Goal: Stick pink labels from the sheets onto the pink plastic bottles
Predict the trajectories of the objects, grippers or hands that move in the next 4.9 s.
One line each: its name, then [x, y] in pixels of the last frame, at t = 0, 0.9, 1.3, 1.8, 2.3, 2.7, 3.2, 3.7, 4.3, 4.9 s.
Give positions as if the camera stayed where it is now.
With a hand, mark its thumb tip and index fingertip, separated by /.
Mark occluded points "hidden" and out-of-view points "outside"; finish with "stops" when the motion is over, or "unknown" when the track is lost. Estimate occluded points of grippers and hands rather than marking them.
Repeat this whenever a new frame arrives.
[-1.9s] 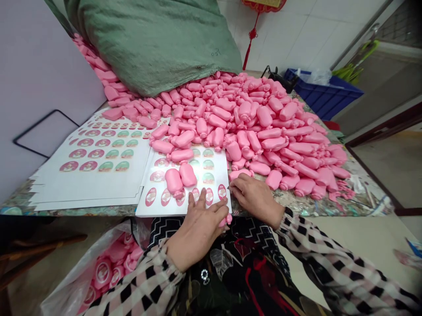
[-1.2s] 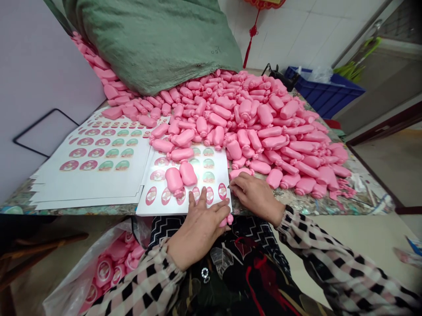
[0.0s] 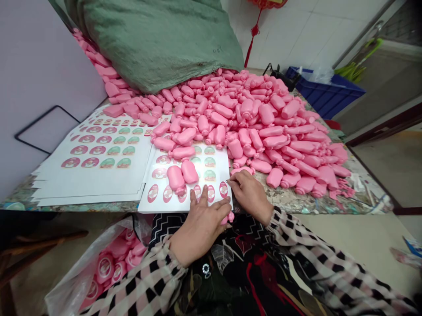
pink plastic bottle: [226, 219] [227, 220] [229, 219] [229, 219] [228, 224] [226, 225] [222, 205] [220, 205] [221, 207] [225, 215]
pink oval label: [224, 189] [224, 189] [223, 189] [223, 189] [223, 188] [242, 183] [230, 202] [224, 206] [222, 208] [224, 215]
left hand: [229, 225]/[232, 211] [228, 225]/[233, 213] [228, 224]/[232, 214] [228, 224]/[233, 213] [227, 223]/[231, 219] [233, 230]/[236, 220] [217, 182]/[232, 191] [215, 182]/[229, 189] [216, 184]/[231, 195] [237, 226]/[236, 217]
right hand: [231, 182]/[231, 184] [228, 186]/[233, 188] [228, 184]/[233, 188] [227, 186]/[232, 189] [229, 184]/[233, 188] [250, 181]/[254, 183] [238, 198]/[244, 201] [231, 203]/[238, 205] [230, 204]/[234, 205] [243, 205]/[244, 203]

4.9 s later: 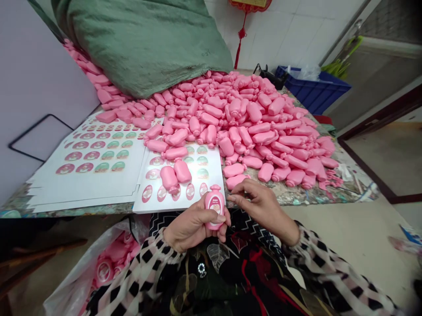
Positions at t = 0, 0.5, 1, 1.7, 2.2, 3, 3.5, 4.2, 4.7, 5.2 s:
pink plastic bottle: [214, 209] [218, 218] [107, 263] hidden hidden hidden hidden hidden hidden hidden
pink plastic bottle: [237, 182] [237, 182] [237, 182] [233, 190] [180, 227] [202, 215] [204, 214] hidden hidden hidden
pink oval label: [214, 209] [216, 218] [109, 264] hidden hidden hidden hidden hidden hidden hidden
small metal peeling tool: hidden [226, 203] hidden hidden [221, 183] hidden hidden hidden hidden hidden
left hand: [226, 218]/[225, 210] [236, 228]/[229, 212] [109, 247]/[119, 246] [181, 215]/[191, 211] [195, 220]/[193, 215] [198, 218]/[210, 197] [200, 217]/[211, 197] [200, 218]/[212, 197] [201, 220]/[213, 199] [199, 220]/[214, 195]
right hand: [232, 198]/[234, 197] [213, 208]/[215, 200] [249, 191]/[240, 181] [249, 193]/[239, 183] [225, 189]/[218, 183] [212, 185]/[213, 186] [212, 187]/[211, 189] [213, 189]/[213, 191] [212, 188]/[212, 190] [207, 188]/[213, 191]

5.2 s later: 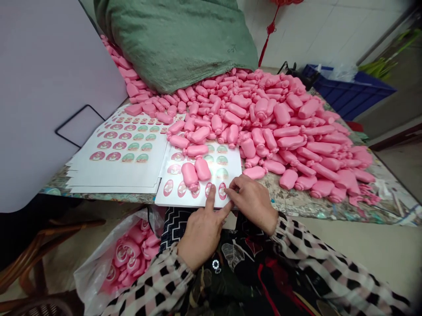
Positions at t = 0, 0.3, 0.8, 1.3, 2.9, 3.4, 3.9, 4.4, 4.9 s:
pink plastic bottle: hidden hidden [209, 212] [219, 203] [158, 236] hidden hidden hidden hidden
pink plastic bottle: [202, 169] [202, 169] [202, 169] [202, 169] [202, 169] [204, 163] [199, 221] [207, 210] [209, 214]
pink oval label: [223, 190] [223, 188] [233, 190] [220, 203] [156, 234] hidden hidden hidden hidden
left hand: [216, 219]/[234, 196] [217, 220]/[234, 198] [208, 192]/[219, 189] [217, 182]/[228, 183] [179, 231]/[168, 215] [151, 240]/[150, 222] [206, 207]/[207, 206] [208, 213]/[212, 199] [206, 218]/[214, 198]
right hand: [228, 189]/[233, 192] [228, 186]/[233, 190] [239, 190]/[244, 193] [229, 203]/[231, 205] [220, 194]/[220, 188] [204, 168]/[206, 154] [218, 196]/[215, 188] [219, 183]/[221, 184] [219, 184]/[220, 186]

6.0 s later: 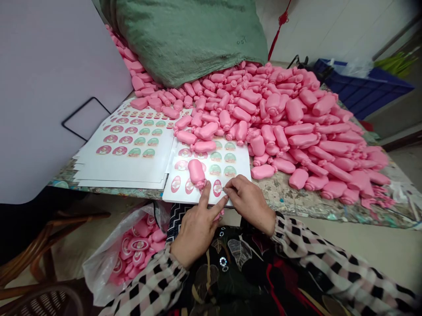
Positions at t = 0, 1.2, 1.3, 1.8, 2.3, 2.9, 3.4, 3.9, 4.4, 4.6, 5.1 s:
pink plastic bottle: [219, 214] [219, 214] [220, 215] [208, 215] [222, 203] [223, 205] [225, 208] [179, 232] [123, 246] hidden hidden
pink plastic bottle: [196, 173] [196, 173] [196, 173] [196, 173] [196, 173] [196, 173] [196, 173] [196, 173] [196, 172] [194, 170] [193, 239]
pink oval label: [217, 188] [217, 188] [220, 188] [232, 186] [222, 203] [223, 209] [223, 207] [179, 233] hidden hidden hidden
small metal peeling tool: hidden hidden hidden hidden hidden hidden [238, 200] [230, 196] [200, 182] [201, 180] [211, 229]
left hand: [217, 216]/[228, 195] [217, 214]/[227, 192] [217, 214]/[229, 193] [209, 198]/[217, 189] [213, 179]/[232, 181] [229, 189]/[231, 186] [217, 188]/[233, 198] [194, 225]/[189, 213] [137, 237]/[135, 243] [133, 238]/[134, 236] [203, 247]/[207, 220]
right hand: [228, 189]/[227, 191] [222, 186]/[226, 189] [226, 185]/[229, 188] [238, 184]/[243, 187] [232, 201]/[236, 204] [232, 203]/[234, 205] [227, 202]/[231, 191] [219, 197]/[223, 198] [194, 185]/[201, 173] [199, 183]/[200, 173] [199, 241]/[200, 233]

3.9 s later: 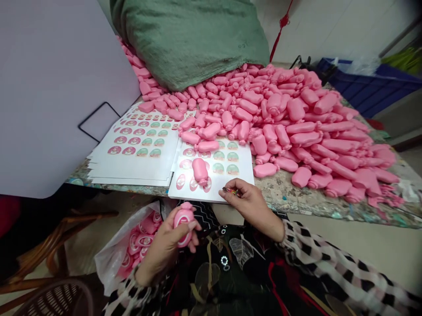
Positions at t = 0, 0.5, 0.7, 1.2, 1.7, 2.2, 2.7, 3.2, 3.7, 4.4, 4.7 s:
pink plastic bottle: [183, 225] [131, 239] hidden hidden hidden hidden hidden hidden hidden hidden hidden
pink plastic bottle: [200, 170] [199, 170] [197, 168] [196, 232] [206, 212] stops
small metal peeling tool: [232, 191] [203, 178] [204, 177] [214, 222] hidden hidden hidden hidden hidden hidden hidden
left hand: [197, 219]/[193, 208] [145, 231]/[143, 237] [141, 232]/[141, 231] [206, 239]/[210, 215] [208, 213]/[213, 191] [207, 213]/[214, 195] stops
right hand: [222, 192]/[225, 194] [198, 181]/[204, 171] [203, 179]/[204, 170] [202, 232]/[203, 226] [218, 179]/[218, 180] [216, 177]/[219, 180] [216, 176]/[219, 178] [216, 178]/[219, 180] [216, 179]/[218, 180] stops

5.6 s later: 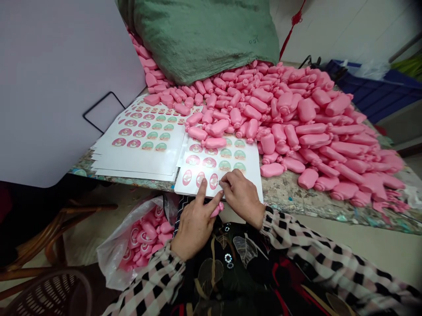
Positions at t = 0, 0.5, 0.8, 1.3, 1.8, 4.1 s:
pink plastic bottle: [216, 210] [215, 209] [215, 208] [215, 210] [216, 198] [228, 218]
pink oval label: [214, 181] [213, 181] [214, 181] [224, 183] [236, 188] [231, 223]
left hand: [214, 210]/[221, 193] [214, 209]/[221, 189] [214, 209]/[221, 189] [211, 212]/[221, 192] [209, 179]/[225, 181] [236, 204]/[235, 208]
right hand: [224, 182]/[223, 184] [219, 180]/[223, 182] [218, 179]/[223, 182] [232, 180]/[237, 185] [245, 188]/[250, 193] [235, 197]/[232, 195]

